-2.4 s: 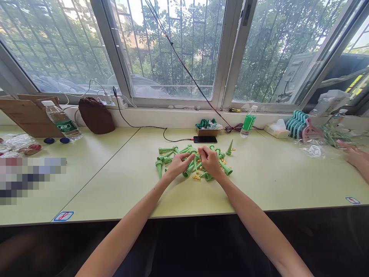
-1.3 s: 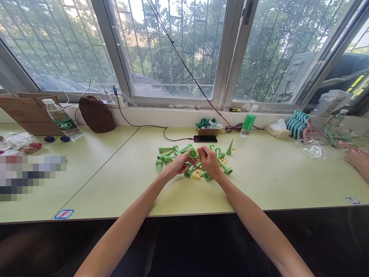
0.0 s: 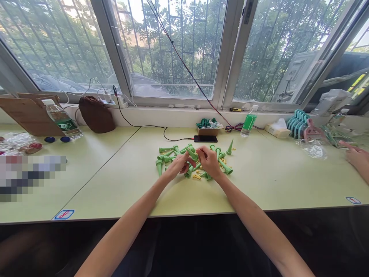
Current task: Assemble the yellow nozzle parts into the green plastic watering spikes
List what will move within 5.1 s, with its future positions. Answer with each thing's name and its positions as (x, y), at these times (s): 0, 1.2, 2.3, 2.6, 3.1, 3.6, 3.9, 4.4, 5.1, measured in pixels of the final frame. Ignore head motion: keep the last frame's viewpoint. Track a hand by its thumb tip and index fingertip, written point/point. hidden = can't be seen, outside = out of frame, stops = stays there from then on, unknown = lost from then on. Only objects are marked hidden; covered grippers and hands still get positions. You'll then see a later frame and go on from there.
left hand: (190, 150)/(194, 167) (196, 155)/(190, 150) (191, 150)/(193, 161) (194, 154)/(193, 152) (191, 149)/(189, 152) (191, 149)/(192, 167) (192, 151)/(194, 166) (194, 152)/(196, 161) (196, 157)/(193, 156)

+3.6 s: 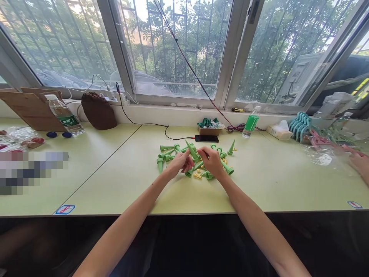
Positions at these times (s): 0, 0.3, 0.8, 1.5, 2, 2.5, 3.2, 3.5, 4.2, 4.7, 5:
left hand: (192, 148)/(193, 166) (193, 150)/(195, 165) (195, 151)/(197, 161) (197, 156)/(194, 155) (198, 156)/(194, 148) (191, 146)/(197, 165) (197, 154)/(197, 159) (198, 159)/(197, 152) (193, 147)/(192, 165) (194, 148)/(193, 161) (197, 153)/(192, 160)

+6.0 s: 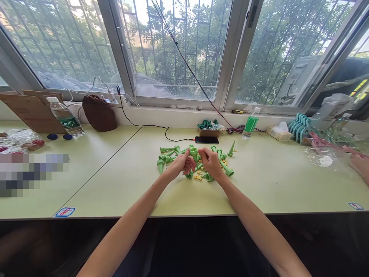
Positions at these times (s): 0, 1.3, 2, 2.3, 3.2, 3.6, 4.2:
left hand: (191, 148)/(195, 166) (200, 160)/(196, 157) (199, 160)/(196, 156) (197, 160)/(197, 156) (197, 152)/(196, 167) (197, 155)/(194, 166) (198, 158)/(195, 153)

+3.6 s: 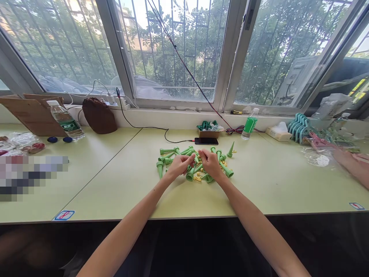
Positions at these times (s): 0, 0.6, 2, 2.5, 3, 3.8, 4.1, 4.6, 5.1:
left hand: (196, 156)/(194, 168) (197, 160)/(195, 154) (192, 152)/(199, 168) (197, 157)/(196, 168) (198, 161)/(198, 161) (194, 151)/(196, 166) (195, 153)/(196, 165) (199, 160)/(193, 164) (198, 160)/(196, 157)

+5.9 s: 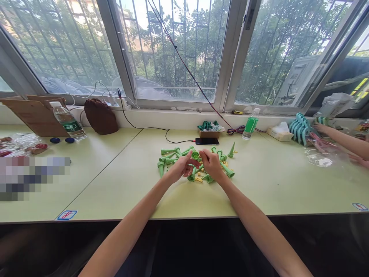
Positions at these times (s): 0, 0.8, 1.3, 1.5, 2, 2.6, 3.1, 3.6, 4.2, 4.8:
left hand: (193, 151)/(199, 166) (201, 163)/(199, 163) (197, 162)/(196, 161) (198, 161)/(196, 161) (195, 154)/(199, 170) (200, 163)/(192, 166) (198, 156)/(197, 166) (197, 157)/(197, 169) (198, 163)/(198, 157) (199, 157)/(201, 169)

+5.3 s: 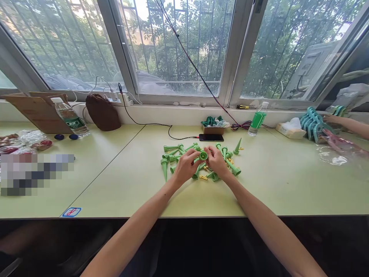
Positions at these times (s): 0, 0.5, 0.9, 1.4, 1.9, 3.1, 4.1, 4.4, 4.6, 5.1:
green plastic watering spike: (203, 155) (203, 154) (202, 156) (201, 152) (200, 148) (197, 148) (193, 148) (194, 149) (191, 150) hidden
left hand: (203, 159)/(202, 158) (201, 149)/(204, 165) (204, 155)/(203, 166) (206, 161)/(200, 165) (202, 154)/(200, 160) (200, 153)/(198, 160) (195, 155)/(193, 157) (193, 154)/(191, 152) (192, 153)/(190, 151) (192, 147)/(191, 153)
right hand: (204, 147)/(207, 155) (207, 146)/(208, 153) (205, 148)/(207, 155) (205, 148)/(207, 156) (204, 146)/(206, 154) (199, 154)/(204, 157) (203, 152)/(202, 155) (203, 153)/(202, 155) (203, 153)/(202, 156) (204, 159)/(205, 162)

